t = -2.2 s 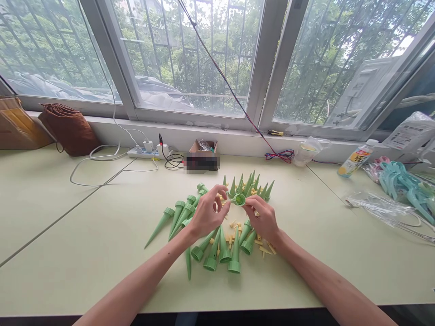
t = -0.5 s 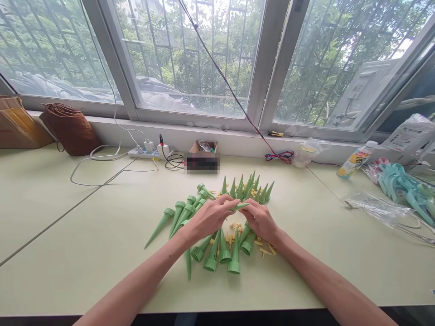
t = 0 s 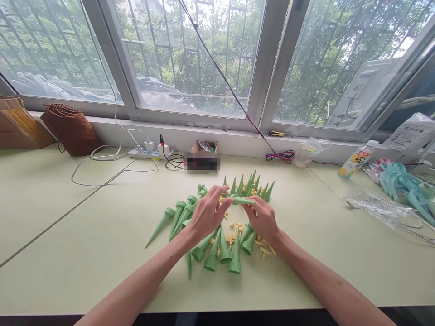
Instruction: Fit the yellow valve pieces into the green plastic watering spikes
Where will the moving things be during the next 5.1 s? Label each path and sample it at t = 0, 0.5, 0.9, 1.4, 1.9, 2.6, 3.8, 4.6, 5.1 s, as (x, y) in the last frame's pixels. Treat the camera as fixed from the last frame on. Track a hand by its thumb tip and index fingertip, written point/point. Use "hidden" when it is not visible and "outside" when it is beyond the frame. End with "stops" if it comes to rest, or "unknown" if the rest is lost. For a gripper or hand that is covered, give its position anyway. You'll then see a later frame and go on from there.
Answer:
green plastic watering spike: (241, 201) (238, 206) (237, 207) (235, 209) (239, 206) (233, 203) (233, 207) (237, 209) (238, 208)
left hand: (232, 199)/(231, 193) (234, 199)/(232, 218) (239, 207)/(232, 218) (237, 212)/(234, 209) (232, 208)/(243, 200) (235, 201)/(234, 193) (237, 205)/(234, 214) (242, 210)/(240, 197) (240, 212)/(242, 195)
right hand: (245, 204)/(239, 202) (245, 207)/(237, 205) (244, 208)/(239, 208) (243, 208)/(238, 207) (244, 208)/(237, 209) (243, 207)/(239, 198) (243, 212)/(239, 208) (246, 207)/(245, 211) (247, 206)/(247, 213)

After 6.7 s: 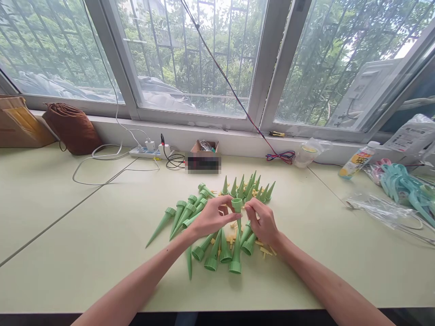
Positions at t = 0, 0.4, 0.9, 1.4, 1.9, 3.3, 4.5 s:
left hand: (241, 216)/(236, 211) (241, 214)/(239, 205) (232, 209)/(240, 200) (237, 199)/(237, 224) (243, 210)/(236, 220) (236, 208)/(242, 201) (240, 208)/(230, 220)

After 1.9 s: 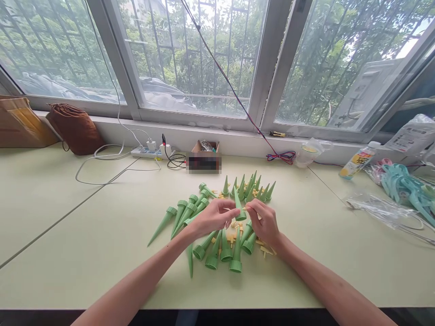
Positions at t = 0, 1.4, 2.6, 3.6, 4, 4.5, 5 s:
left hand: (243, 210)/(237, 219) (236, 208)/(242, 200) (240, 207)/(231, 219) (241, 208)/(243, 207) (241, 206)/(244, 201) (241, 206)/(248, 202) (241, 207)/(248, 202)
right hand: (249, 207)/(247, 215) (246, 204)/(247, 215) (244, 209)/(251, 219) (246, 208)/(245, 216) (243, 211)/(244, 210) (240, 215)/(239, 216) (241, 215)/(240, 219)

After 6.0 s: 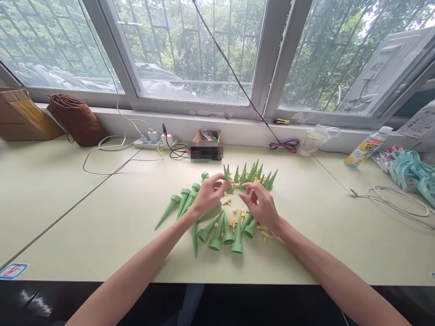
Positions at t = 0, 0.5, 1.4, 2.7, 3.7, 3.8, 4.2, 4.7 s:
green plastic watering spike: (229, 182) (227, 185) (228, 189) (227, 188) (228, 189) (228, 189) (229, 187) (232, 190)
yellow valve piece: (235, 185) (231, 190) (232, 193) (232, 194) (232, 193) (233, 193) (235, 192) (238, 192)
left hand: (233, 182)/(232, 184) (230, 186)/(228, 187) (230, 191)/(226, 194) (232, 194)/(228, 194) (232, 196)/(229, 196) (231, 196)/(228, 197) (233, 192)/(232, 193) (239, 194)/(239, 190)
right hand: (242, 195)/(243, 188) (236, 198)/(233, 198) (235, 208)/(235, 213) (235, 210)/(235, 214) (242, 193)/(239, 193) (242, 193)/(240, 193) (243, 191)/(243, 193) (248, 188)/(246, 190)

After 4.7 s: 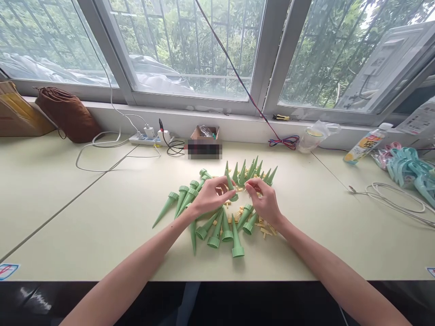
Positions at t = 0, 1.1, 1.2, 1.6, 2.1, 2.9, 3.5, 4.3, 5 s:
right hand: (247, 186)/(246, 188) (246, 189)/(245, 189) (245, 189)/(245, 189) (245, 191)/(243, 190) (243, 190)/(241, 190) (241, 192)/(240, 191) (240, 194)/(239, 192) (241, 192)/(238, 196) (241, 192)/(239, 189)

